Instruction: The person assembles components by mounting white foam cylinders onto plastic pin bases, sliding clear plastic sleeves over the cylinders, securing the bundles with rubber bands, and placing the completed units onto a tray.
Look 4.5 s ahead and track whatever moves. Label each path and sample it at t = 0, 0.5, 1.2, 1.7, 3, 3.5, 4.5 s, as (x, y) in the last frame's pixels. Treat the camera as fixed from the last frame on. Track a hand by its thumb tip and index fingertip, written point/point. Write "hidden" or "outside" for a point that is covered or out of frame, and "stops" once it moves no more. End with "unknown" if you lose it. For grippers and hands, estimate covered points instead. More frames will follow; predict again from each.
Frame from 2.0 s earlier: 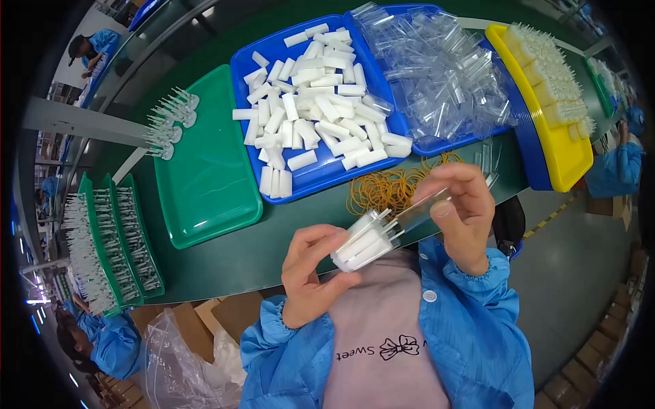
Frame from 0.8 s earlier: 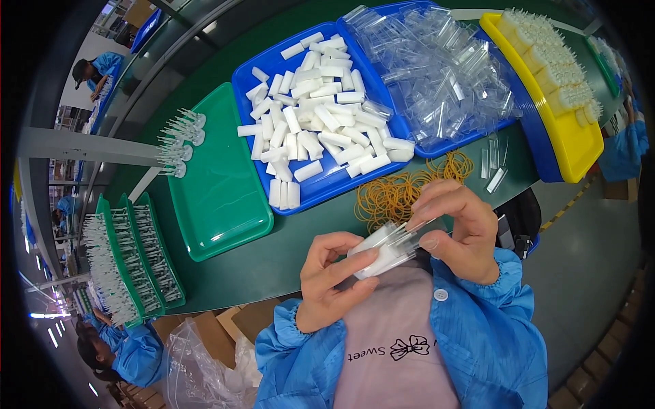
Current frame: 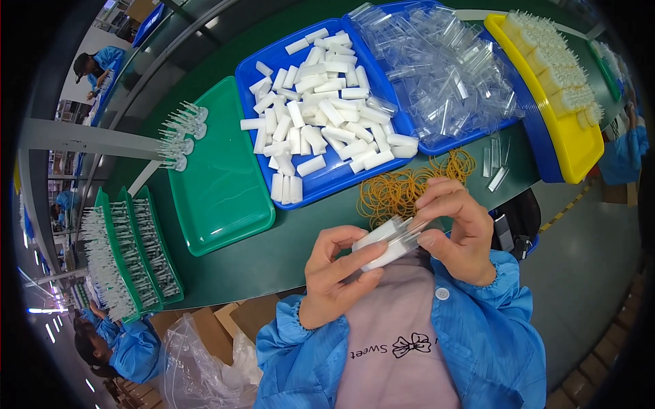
sleeved white foam cylinder bundle: (383, 244) (387, 240) (372, 236) (371, 235) (377, 214) (383, 235) (363, 246)
clear plastic sleeve: (406, 237) (409, 231) (396, 234) (395, 233) (370, 189) hidden hidden
left hand: (380, 272)/(379, 244) (379, 265)/(381, 238) (366, 258)/(367, 232) (374, 258)/(370, 233) (372, 233)/(384, 202) (389, 263)/(398, 225) (364, 241)/(389, 224)
right hand: (415, 239)/(422, 215) (414, 233)/(418, 211) (401, 239)/(409, 218) (402, 241)/(414, 206) (404, 223)/(403, 177) (394, 264)/(376, 187) (376, 272)/(361, 225)

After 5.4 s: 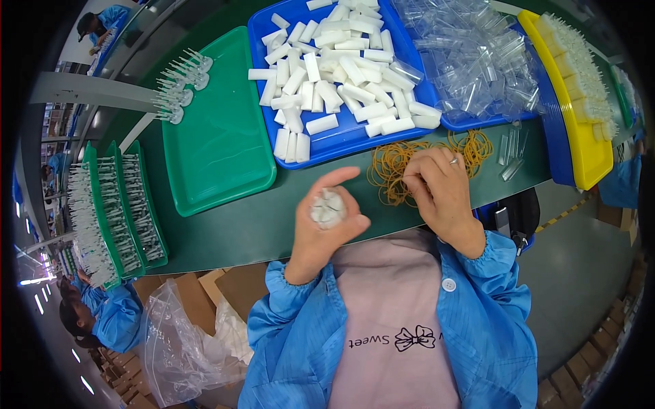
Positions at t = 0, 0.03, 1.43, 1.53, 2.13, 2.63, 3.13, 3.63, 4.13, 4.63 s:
sleeved white foam cylinder bundle: (327, 209) (336, 210) (346, 208) (351, 208) (360, 201) (347, 210) (352, 211) (350, 208) (349, 210) (353, 207)
left hand: (367, 221)/(352, 171) (376, 223)/(360, 170) (299, 211)/(371, 158) (294, 186)/(379, 149) (316, 204)/(333, 153) (336, 199)/(328, 166) (341, 202)/(327, 167) (346, 219)/(326, 185) (344, 218)/(322, 181) (337, 202)/(325, 175)
right hand: (409, 177)/(410, 174) (409, 179)/(410, 175) (446, 223)/(423, 165) (427, 216)/(401, 155) (369, 225)/(351, 196) (349, 231)/(321, 187) (361, 199)/(348, 196) (356, 197)/(347, 195) (361, 206)/(347, 194) (351, 230)/(337, 185)

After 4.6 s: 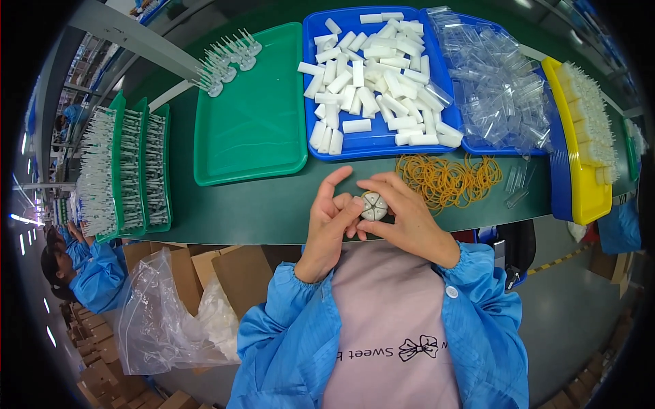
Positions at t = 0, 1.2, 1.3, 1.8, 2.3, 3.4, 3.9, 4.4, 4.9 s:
sleeved white foam cylinder bundle: (372, 206) (452, 195) (447, 201) (430, 202) (424, 212) (436, 216) (432, 211) (433, 202) (436, 204)
yellow rubber band: hidden (463, 173) (456, 179) (430, 192) (425, 200) (439, 210) (434, 203) (436, 194) (435, 192)
left hand: (359, 198)/(351, 173) (384, 218)/(387, 189) (413, 237)/(408, 174) (420, 237)/(415, 151) (416, 247)/(426, 174) (412, 240)/(430, 176) (419, 240)/(432, 173) (418, 233)/(425, 159) (427, 238)/(418, 155)
right hand: (366, 227)/(362, 182) (487, 187)/(437, 160) (482, 189)/(430, 165) (423, 248)/(451, 166) (428, 236)/(437, 182) (431, 242)/(445, 186) (429, 250)/(452, 180) (432, 231)/(447, 178) (440, 239)/(451, 176)

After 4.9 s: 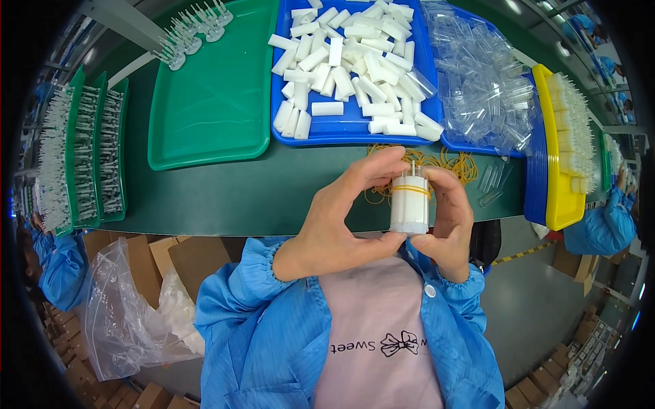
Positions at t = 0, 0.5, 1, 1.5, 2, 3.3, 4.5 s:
sleeved white foam cylinder bundle: (410, 201) (408, 209) (409, 207) (410, 209) (424, 228) (408, 239) (586, 194)
yellow rubber band: (410, 189) (408, 199) (411, 198) (413, 201) (427, 220) (405, 238) hidden
left hand: (399, 238)/(396, 148) (393, 240)/(406, 161) (386, 241)/(404, 172) (340, 195)/(353, 155) (368, 227)/(379, 178) (389, 236)/(408, 210) (270, 140)/(277, 135)
right hand: (413, 239)/(428, 172) (400, 256)/(419, 176) (401, 237)/(423, 181) (400, 231)/(428, 184) (401, 249)/(445, 200) (420, 270)/(412, 201) (583, 192)/(593, 197)

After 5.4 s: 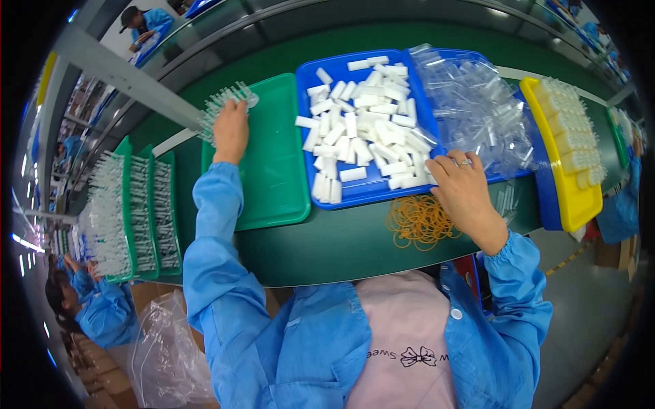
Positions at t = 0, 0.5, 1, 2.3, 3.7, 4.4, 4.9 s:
plastic pin base: (231, 106) (235, 169) (335, 252) (369, 270) (363, 263) (375, 266) (376, 263)
white foam cylinder: hidden (423, 197) (398, 210) (402, 244) (377, 257) (389, 261) (390, 263)
white foam cylinder: hidden hidden (391, 217) (390, 214) (400, 218) (402, 232) (386, 254)
left hand: (245, 115)/(243, 104) (222, 178)/(226, 162) (330, 265)/(328, 247) (366, 281)/(369, 269) (352, 267)/(355, 254) (366, 278)/(377, 269) (370, 267)/(373, 250)
right hand: (436, 189)/(430, 164) (434, 208)/(426, 185) (401, 221)/(396, 204) (406, 236)/(408, 231) (410, 222)/(411, 214) (411, 221)/(404, 208) (396, 248)/(391, 237)

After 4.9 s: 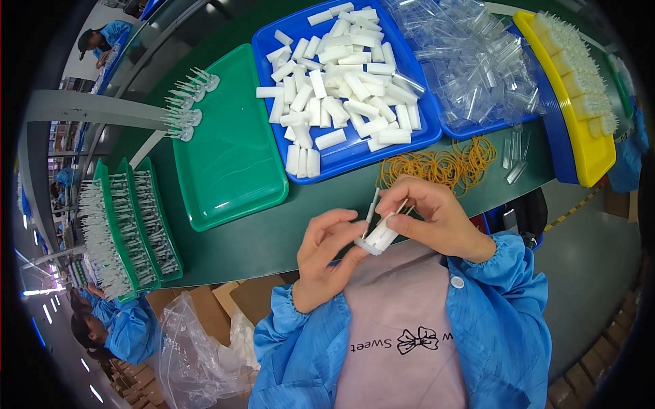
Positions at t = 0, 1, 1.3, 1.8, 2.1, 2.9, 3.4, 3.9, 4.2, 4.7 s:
plastic pin base: (370, 240) (365, 241) (366, 240) (365, 246) (360, 235) (351, 242) (364, 251) (366, 252) (370, 248) (369, 245)
white foam cylinder: (387, 238) (381, 229) (382, 229) (380, 224) (379, 222) (369, 227) (380, 238) (383, 238) (387, 235) (387, 232)
white foam cylinder: hidden (399, 169) (390, 189) (375, 237) (368, 215) (357, 222) (361, 227) (365, 228) (368, 224) (365, 222)
white foam cylinder: hidden hidden hidden hidden hidden (383, 154) (395, 173) (395, 181) (392, 196) (386, 201)
left hand: (366, 245)/(365, 227) (360, 251)/(361, 241) (359, 251)/(367, 241) (359, 252)/(363, 242) (356, 242)/(350, 226) (341, 246)/(340, 234) (350, 266)/(368, 253) (350, 268)/(372, 254) (354, 266)/(376, 250) (352, 261)/(374, 246)
right hand: (392, 223)/(383, 210) (405, 159)/(392, 155) (391, 183)/(383, 174) (379, 232)/(383, 223) (379, 202)/(375, 186) (392, 165)/(380, 140) (399, 165)/(384, 157) (403, 176)/(395, 172) (399, 190)/(389, 185) (393, 202)/(387, 198)

